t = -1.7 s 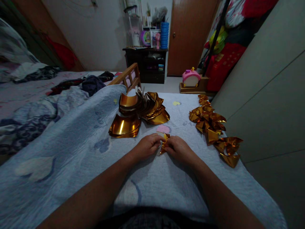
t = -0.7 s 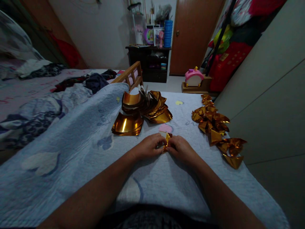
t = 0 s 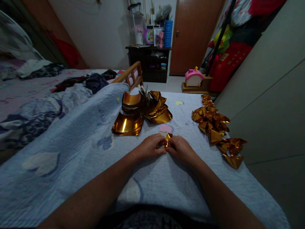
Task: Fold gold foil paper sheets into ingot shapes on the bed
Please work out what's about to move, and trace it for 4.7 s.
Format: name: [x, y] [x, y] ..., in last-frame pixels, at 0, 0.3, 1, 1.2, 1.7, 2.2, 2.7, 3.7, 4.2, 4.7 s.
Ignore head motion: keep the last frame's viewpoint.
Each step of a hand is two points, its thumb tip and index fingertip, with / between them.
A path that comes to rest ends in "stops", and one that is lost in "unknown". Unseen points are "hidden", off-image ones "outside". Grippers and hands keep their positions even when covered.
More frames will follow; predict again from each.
right hand: [168, 147]/[168, 149] [168, 148]/[168, 149] [168, 148]/[168, 148] [168, 148]/[167, 148] [169, 147]/[167, 148] [168, 147]/[167, 149] [169, 147]/[166, 149] [169, 145]/[170, 140] [176, 144]/[172, 136] [175, 139]/[173, 135]

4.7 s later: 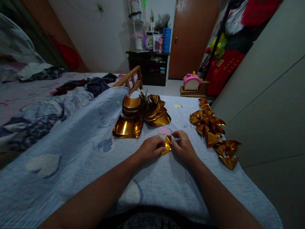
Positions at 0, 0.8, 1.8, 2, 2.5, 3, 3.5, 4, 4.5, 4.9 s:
left hand: [164, 149]/[164, 150] [168, 151]/[168, 129] [165, 139]/[168, 137] [165, 138]/[168, 137] [162, 135]/[160, 134] [164, 138]/[160, 134] [165, 140]/[164, 135] [165, 138]/[166, 138] [164, 143]/[168, 144] [165, 143]/[169, 139]
right hand: [173, 141]/[172, 137] [175, 139]/[173, 137] [169, 141]/[167, 143] [170, 141]/[168, 142] [173, 141]/[168, 135] [167, 142]/[167, 144] [167, 142]/[169, 143] stops

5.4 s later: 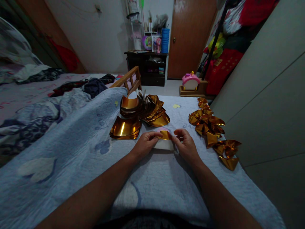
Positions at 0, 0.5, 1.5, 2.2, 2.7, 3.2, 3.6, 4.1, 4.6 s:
left hand: [161, 139]/[164, 137] [162, 142]/[166, 142] [160, 142]/[164, 141] [160, 143]/[163, 142] [159, 145]/[162, 146] [155, 146]/[161, 146] [155, 149]/[160, 148] [158, 148]/[160, 148] [158, 149]/[160, 147]
right hand: [172, 137]/[173, 135] [164, 151]/[164, 145] [170, 150]/[164, 148] [162, 151]/[161, 150] [162, 150]/[161, 150] [162, 149]/[160, 150] stops

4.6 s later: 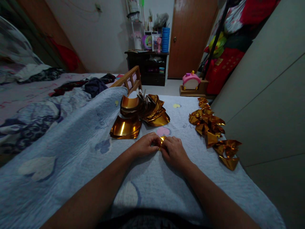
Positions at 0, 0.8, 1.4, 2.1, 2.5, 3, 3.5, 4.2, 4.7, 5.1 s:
right hand: [162, 148]/[160, 147] [162, 147]/[160, 147] [163, 147]/[160, 146] [163, 147]/[158, 145] [163, 148]/[160, 145] [171, 145]/[166, 140] [161, 147]/[162, 146] [161, 147]/[162, 147] stops

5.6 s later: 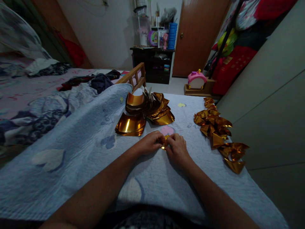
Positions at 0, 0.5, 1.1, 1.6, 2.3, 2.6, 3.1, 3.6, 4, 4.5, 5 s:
gold foil paper sheet: [165, 142] [164, 141] [165, 144] [167, 144] [167, 145] [169, 147] [167, 146] [169, 145] [171, 141] [168, 143] [168, 140]
left hand: [162, 146]/[164, 145] [161, 146]/[163, 145] [161, 146]/[162, 145] [159, 145]/[162, 145] [159, 140]/[161, 140] [159, 141]/[163, 142] [162, 141]/[164, 141] [168, 146]/[169, 139] [169, 158]/[173, 136] [165, 152]/[168, 152] [168, 152]/[170, 153]
right hand: [166, 146]/[164, 145] [162, 145]/[163, 145] [165, 148]/[163, 141] [175, 146]/[168, 137] [175, 145]/[171, 140] [176, 146]/[169, 145] [173, 146]/[172, 144] [173, 145]/[172, 145] [176, 139]/[178, 138] [173, 143]/[172, 142] [173, 149]/[169, 150]

